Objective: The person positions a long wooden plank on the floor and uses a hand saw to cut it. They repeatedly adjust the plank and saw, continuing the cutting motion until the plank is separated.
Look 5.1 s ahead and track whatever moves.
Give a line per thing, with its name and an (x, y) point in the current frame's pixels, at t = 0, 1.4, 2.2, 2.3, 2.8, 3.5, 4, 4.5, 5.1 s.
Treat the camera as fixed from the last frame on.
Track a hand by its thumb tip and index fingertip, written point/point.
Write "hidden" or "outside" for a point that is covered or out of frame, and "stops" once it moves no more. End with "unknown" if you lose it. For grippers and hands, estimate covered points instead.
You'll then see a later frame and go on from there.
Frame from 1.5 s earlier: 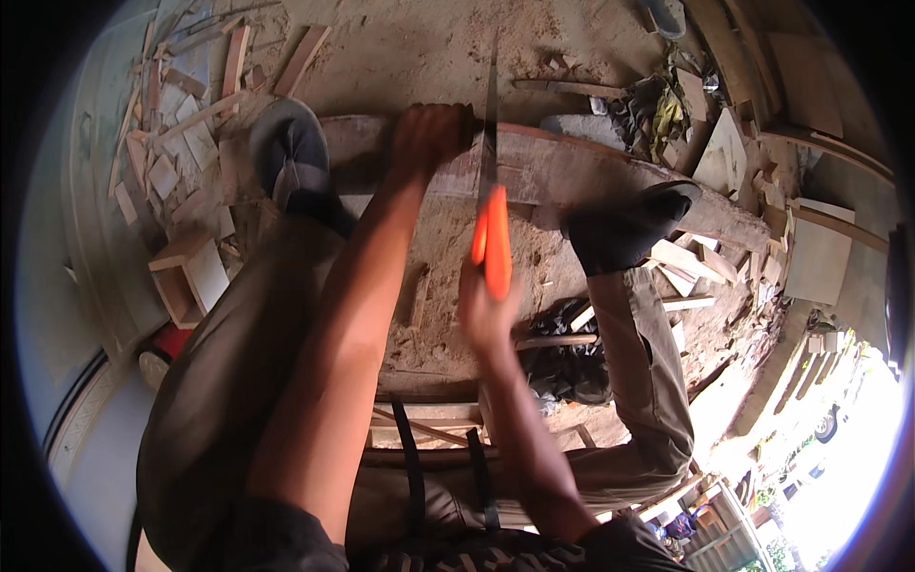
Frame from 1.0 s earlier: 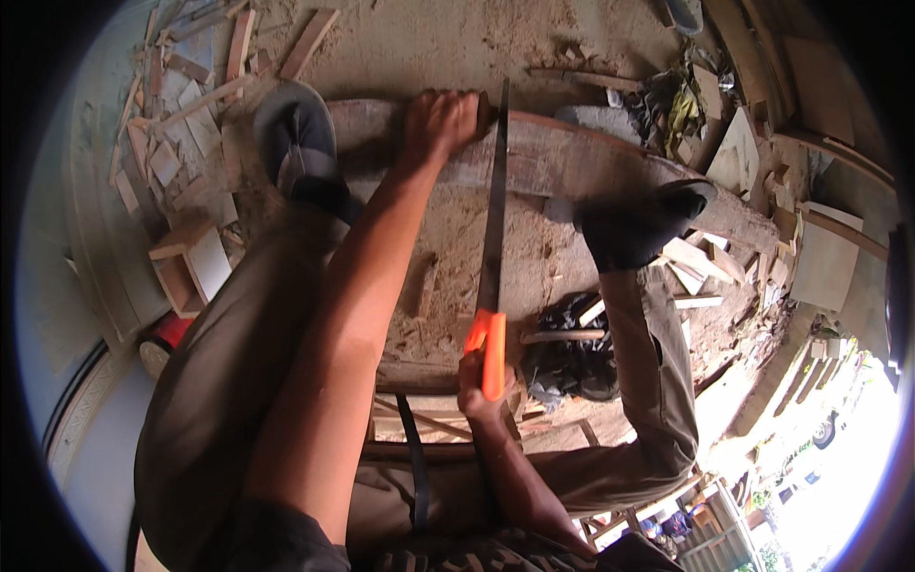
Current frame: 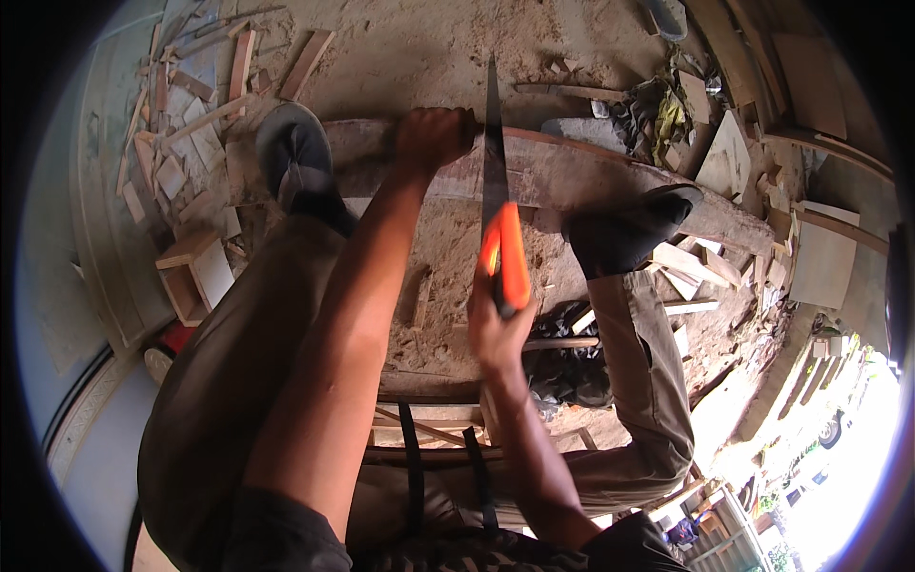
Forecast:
hand saw with orange handle: (497, 193) (574, 286) (556, 292) (557, 294) (548, 318) (505, 283) (497, 274) (495, 274) (498, 207)
long weathered wooden plank: (538, 169) (578, 164) (546, 163) stops
left hand: (464, 121)/(454, 129) (444, 177)/(436, 126) (484, 235)/(483, 199) (473, 255)/(465, 253) (402, 191)/(386, 185) (460, 159)/(438, 107) (445, 200)/(440, 109) (443, 198)/(439, 110) unknown
right hand: (476, 274)/(479, 267) (533, 350)/(527, 368) (517, 344)/(512, 350) (520, 341)/(513, 349) (526, 363)/(514, 374) (496, 360)/(494, 340) (478, 377)/(480, 360) (481, 364)/(478, 378) (478, 303)/(476, 312)

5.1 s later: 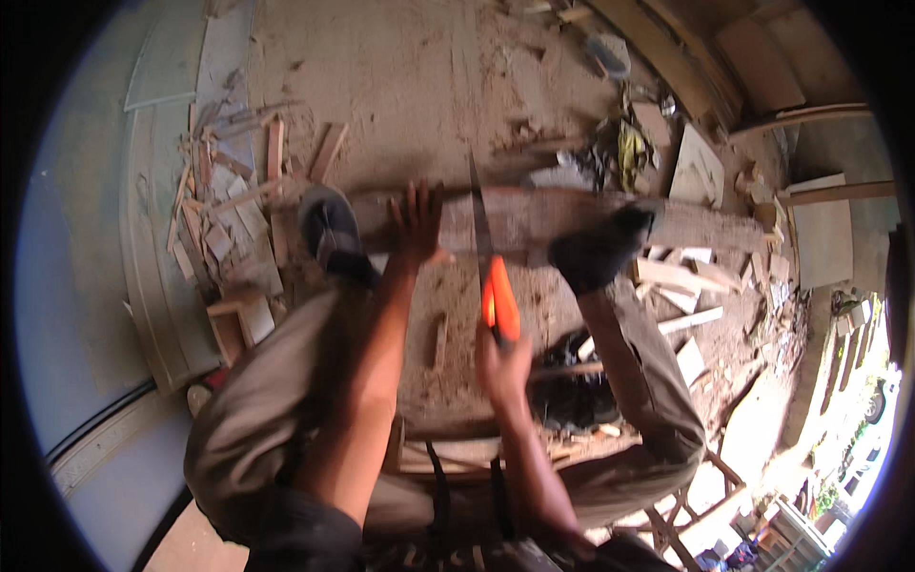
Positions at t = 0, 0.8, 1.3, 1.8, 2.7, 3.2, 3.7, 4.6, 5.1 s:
hand saw with orange handle: (488, 249) (544, 269) (547, 285) (503, 285) (491, 234) (488, 241) (486, 240) (495, 163) (551, 311)
right hand: (481, 325)/(481, 334) (512, 337)/(516, 355) (529, 346)/(535, 359) (491, 336)/(491, 353) (479, 322)/(481, 337) (485, 316)/(486, 336) (478, 311)/(480, 328) (488, 227)/(490, 238) (533, 368)/(537, 380)

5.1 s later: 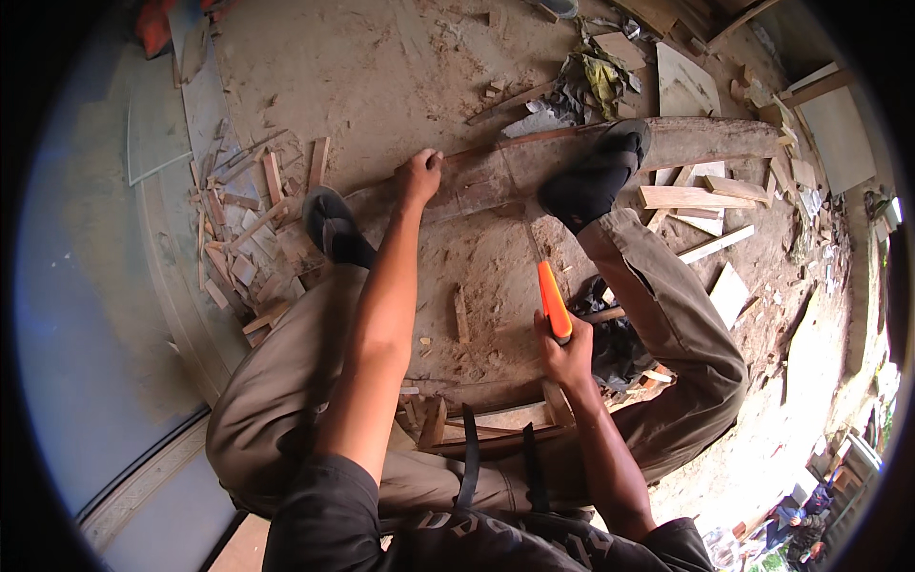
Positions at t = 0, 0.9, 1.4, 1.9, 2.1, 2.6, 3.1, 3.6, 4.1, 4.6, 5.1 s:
hand saw with orange handle: (539, 255) (464, 220) (473, 251) (477, 267) (460, 182) (456, 194) (464, 242) (477, 260) (456, 164) (550, 242) (545, 297)
long weathered wooden plank: (520, 167) (500, 178) (502, 182) (502, 182) (502, 182) (502, 182) (502, 182) (502, 182) (510, 174) (521, 168) (510, 169)
left hand: (441, 160)/(434, 157) (426, 161)/(423, 178) (427, 162)/(420, 176) (427, 161)/(422, 174) (429, 162)/(424, 176) (433, 162)/(428, 175) (425, 166)/(419, 176) (419, 163)/(415, 175) (441, 160)/(423, 173) (452, 182)/(430, 158) (451, 187)/(425, 156)
right hand: (533, 317)/(542, 330) (467, 276)/(480, 299) (476, 304)/(483, 321) (479, 316)/(482, 318) (467, 239)/(471, 251) (467, 249)/(473, 256) (467, 287)/(469, 290) (470, 313)/(474, 315) (463, 214)/(470, 228) (548, 314)/(549, 328) (543, 352)/(545, 367)

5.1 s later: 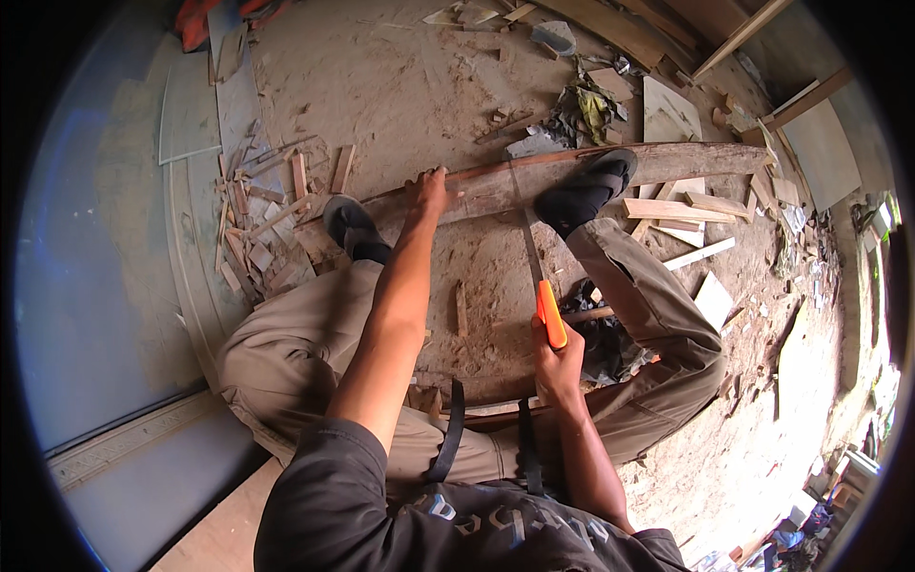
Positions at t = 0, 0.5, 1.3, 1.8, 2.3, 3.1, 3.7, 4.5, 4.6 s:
hand saw with orange handle: (538, 272) (520, 252) (503, 285) (490, 262) (517, 256) (623, 224) (618, 223) (536, 219) (540, 217)
long weathered wooden plank: (512, 182) (503, 187) (560, 198) (545, 205) (545, 205) (584, 170) (593, 182) (520, 195) (525, 194)
left hand: (460, 196)/(439, 168) (452, 202)/(439, 178) (431, 244)/(419, 231) (405, 246)/(396, 239) (443, 231)/(434, 222) (493, 178)/(475, 157) (488, 180)/(470, 161) (485, 240)/(481, 180) (491, 237)/(488, 178)
right hand: (536, 319)/(538, 336) (517, 304)/(518, 319) (493, 336)/(503, 329) (481, 299)/(491, 308) (516, 296)/(518, 310) (590, 249)/(579, 259) (583, 259)/(575, 269) (531, 269)/(531, 286) (533, 264)/(532, 281)

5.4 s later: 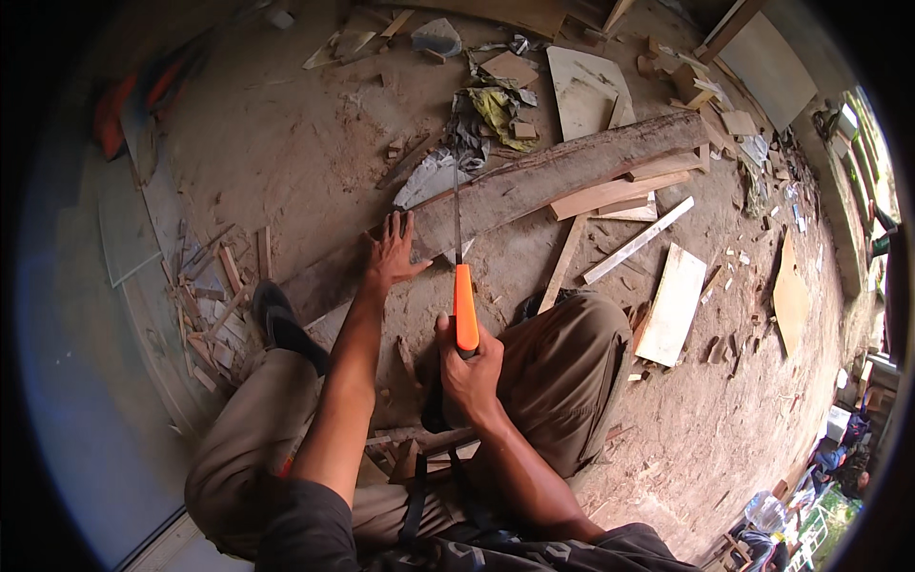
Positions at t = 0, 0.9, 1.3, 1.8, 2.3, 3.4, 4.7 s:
hand saw with orange handle: (460, 257) (402, 283) (394, 297) (375, 253) (355, 221) (380, 241) (400, 262)
long weathered wooden plank: (469, 209) (423, 207) (432, 209) stops
left hand: (428, 264)/(410, 210) (337, 234)/(327, 234) (338, 239)/(333, 244) (335, 239)/(331, 246) (335, 237)/(333, 247) (335, 237)/(330, 243) (339, 236)/(333, 235)
right hand: (443, 321)/(452, 336) (408, 348)/(414, 352) (405, 355)/(418, 367) (390, 293)/(399, 312) (370, 264)/(381, 274) (398, 289)/(403, 297) (408, 315)/(421, 331)

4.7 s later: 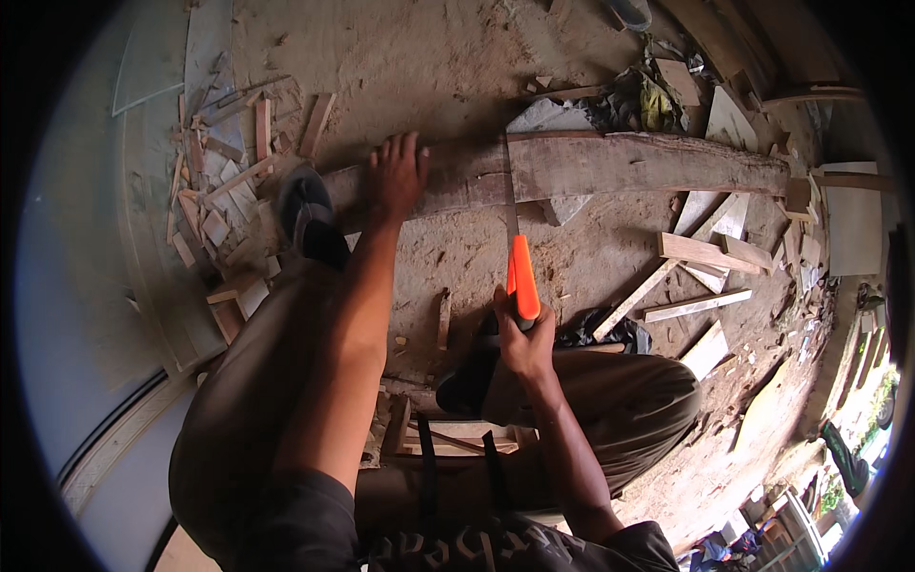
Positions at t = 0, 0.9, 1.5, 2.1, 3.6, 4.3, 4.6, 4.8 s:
hand saw with orange handle: (515, 229) (643, 212) (494, 225) (468, 207) (492, 266) (467, 187) (484, 181) (493, 256)
long weathered wooden plank: (546, 164) (546, 164) (539, 165) (508, 164) stops
left hand: (429, 149)/(418, 143) (487, 227)/(482, 202) (430, 133)/(421, 138) (447, 141)/(437, 152) stops
right hand: (498, 296)/(504, 319) (648, 254)/(634, 279) (481, 294)/(487, 313) (464, 282)/(469, 299) (482, 361)/(490, 370) (457, 243)/(466, 252) (485, 245)/(486, 260) (497, 323)/(498, 317)

